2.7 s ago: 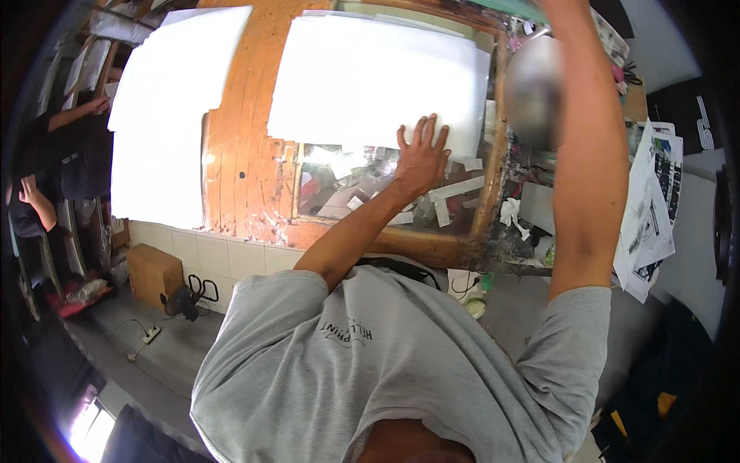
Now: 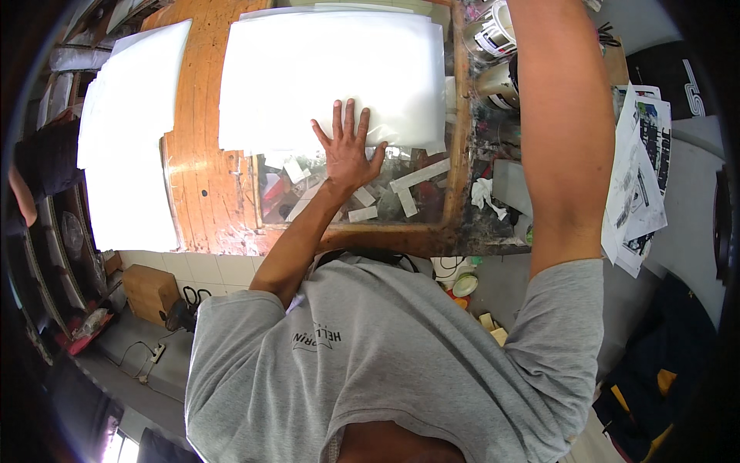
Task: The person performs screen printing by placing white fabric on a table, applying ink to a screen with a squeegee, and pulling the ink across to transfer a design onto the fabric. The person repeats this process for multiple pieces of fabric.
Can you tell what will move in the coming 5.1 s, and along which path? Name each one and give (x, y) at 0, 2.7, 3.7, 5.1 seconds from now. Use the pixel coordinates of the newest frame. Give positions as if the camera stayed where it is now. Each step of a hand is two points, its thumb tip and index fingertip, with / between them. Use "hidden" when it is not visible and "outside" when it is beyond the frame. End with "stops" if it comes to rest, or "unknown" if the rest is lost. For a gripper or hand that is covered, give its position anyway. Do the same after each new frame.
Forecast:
green mesh printing screen frame: hidden hidden (362, 58) (340, 9)
wooden squeegee: hidden hidden (354, 125) outside
left hand: (384, 143)/(367, 109) (387, 140)/(383, 116) (322, 147)/(328, 145) (283, 66)/(296, 57)

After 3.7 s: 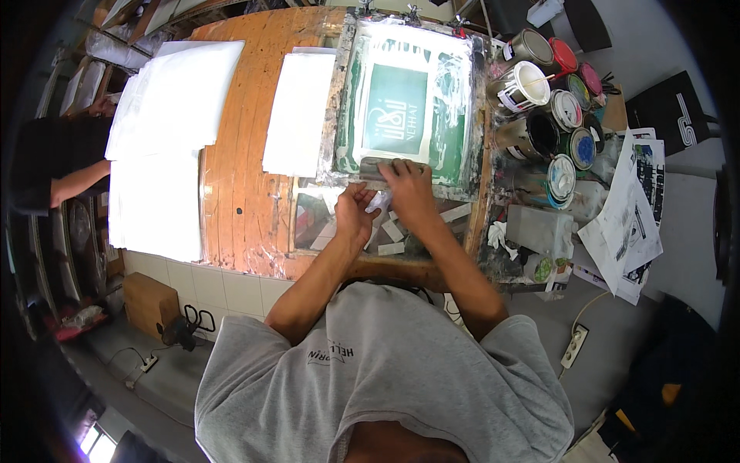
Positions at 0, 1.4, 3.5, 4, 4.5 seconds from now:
green mesh printing screen frame: (402, 106) (404, 64) hidden (416, 106) (402, 105)
wooden squeegee: (391, 167) (412, 51) hidden (391, 141) (390, 122)
thin white sheet: hidden hidden (370, 126) (304, 113) (304, 113)
left hand: (359, 184)/(363, 183) (343, 105)/(354, 98) (429, 189)/(422, 162) (358, 175)/(367, 164) (359, 189)/(362, 190)
right hand: (398, 182)/(385, 159) (396, 59)/(430, 53) outside (386, 154)/(395, 138) (391, 133)/(383, 120)

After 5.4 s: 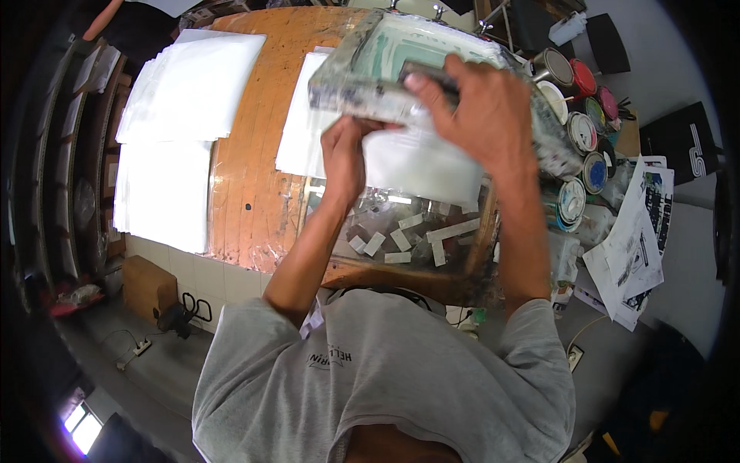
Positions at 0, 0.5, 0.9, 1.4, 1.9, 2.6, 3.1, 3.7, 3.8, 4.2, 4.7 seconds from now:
green mesh printing screen frame: (428, 79) (439, 16) (456, 68) (430, 115) (423, 113) (417, 117) stops
wooden squeegee: (437, 76) (424, 120) (414, 150) (404, 180) stops
translucent plastic solvent jug: (562, 257) (562, 257) (562, 257) (562, 257) (544, 239) (498, 119) (454, 73) (492, 79) (493, 77) (460, 54) (482, 58)
thin white sheet: (379, 145) (382, 126) (223, 105) (197, 104) hidden hidden hidden hidden hidden hidden hidden
left hand: (361, 117)/(373, 119) (313, 113)/(312, 108) (257, 102)/(238, 90) (387, 171)/(387, 171) (386, 176)/(386, 177) (392, 185)/(373, 185) stops
right hand: (408, 85)/(451, 83) outside/(488, 10) (406, 32)/(450, 32) (486, 255)/(516, 260) (502, 225)/(535, 218) (482, 115)/(497, 91) (451, 83)/(457, 53) (494, 91)/(497, 65) (493, 88)/(496, 62) (459, 66)/(460, 39) (475, 71)/(476, 46)

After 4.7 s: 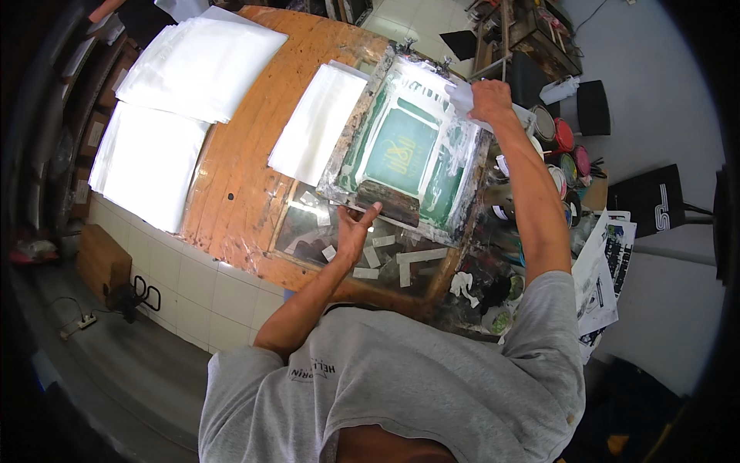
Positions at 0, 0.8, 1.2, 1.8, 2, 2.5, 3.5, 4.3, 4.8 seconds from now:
wooden squeegee: (390, 200) (390, 200) (390, 200) (390, 200) (390, 200) (390, 200) (397, 171) (429, 86) (437, 95)
translucent plastic solvent jug: (483, 106) (483, 117) (493, 133) (488, 162) (486, 197) (508, 278) (506, 295) hidden hidden
left hand: (378, 205)/(356, 201) (376, 205)/(358, 203) (375, 205)/(356, 202) (374, 201)/(356, 201) (372, 198)/(352, 197) (365, 189)/(361, 188) (350, 181)/(358, 189) (349, 194)/(364, 199) (352, 198)/(366, 204)
right hand: (472, 117)/(479, 95) (474, 124)/(480, 103) (484, 141)/(493, 119) (475, 160)/(489, 141) (469, 190)/(488, 171) (494, 276)/(517, 277) (408, 190)/(407, 174) (440, 95)/(435, 83) (443, 107)/(440, 93)

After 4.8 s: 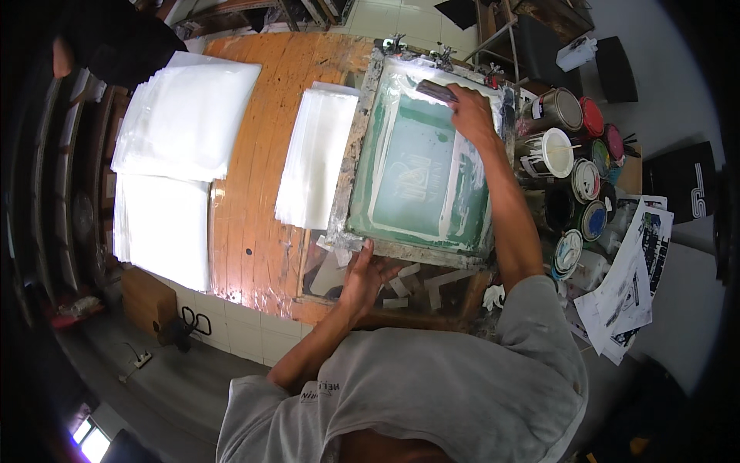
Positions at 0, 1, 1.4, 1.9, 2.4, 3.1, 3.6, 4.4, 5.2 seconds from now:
wooden squeegee: (442, 93) (418, 73) (447, 92) (453, 115) (451, 84) (420, 79) (444, 86) (417, 78) (427, 86)
right hand: (451, 106)/(444, 90) (431, 84)/(421, 66) (461, 102)/(456, 87) (464, 131)/(466, 121) (447, 102)/(453, 101) (434, 83)/(425, 67) (452, 98)/(446, 84) (432, 90)/(425, 74) (440, 94)/(433, 77)

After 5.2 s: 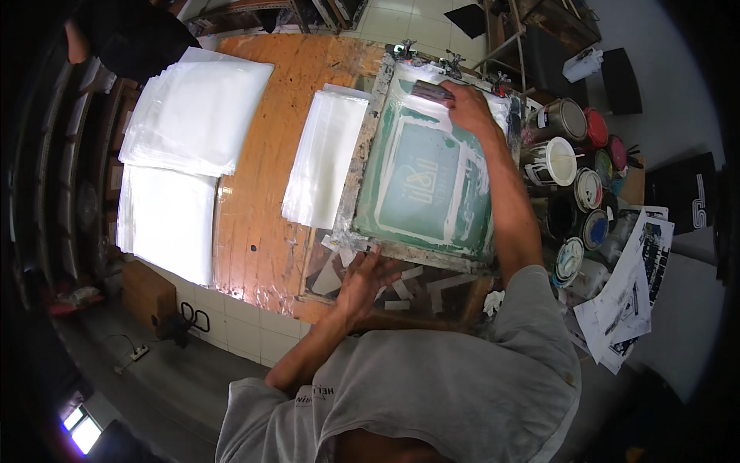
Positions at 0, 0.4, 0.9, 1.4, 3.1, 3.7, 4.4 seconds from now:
green mesh printing screen frame: (434, 164) (430, 165) (433, 172) (531, 219) (623, 178) (439, 176) (431, 164)
wooden squeegee: (437, 93) (427, 114) (411, 203) hidden hidden (414, 224) (427, 134)
thin white sheet: (324, 159) (324, 159) (324, 159) (324, 159) (392, 168) (326, 160) (326, 160)
left hand: (373, 248)/(382, 245) (374, 247)/(378, 249) (381, 252)/(386, 245) (392, 208)/(417, 189) (445, 250)/(440, 220) (375, 241)/(380, 227) (375, 241)/(379, 240)
right hand: (449, 101)/(443, 84) (445, 130)/(430, 109) (422, 218)/(411, 197) (428, 162)/(473, 153) (482, 9)/(515, 30) (408, 231)/(413, 215) (435, 150)/(426, 136)

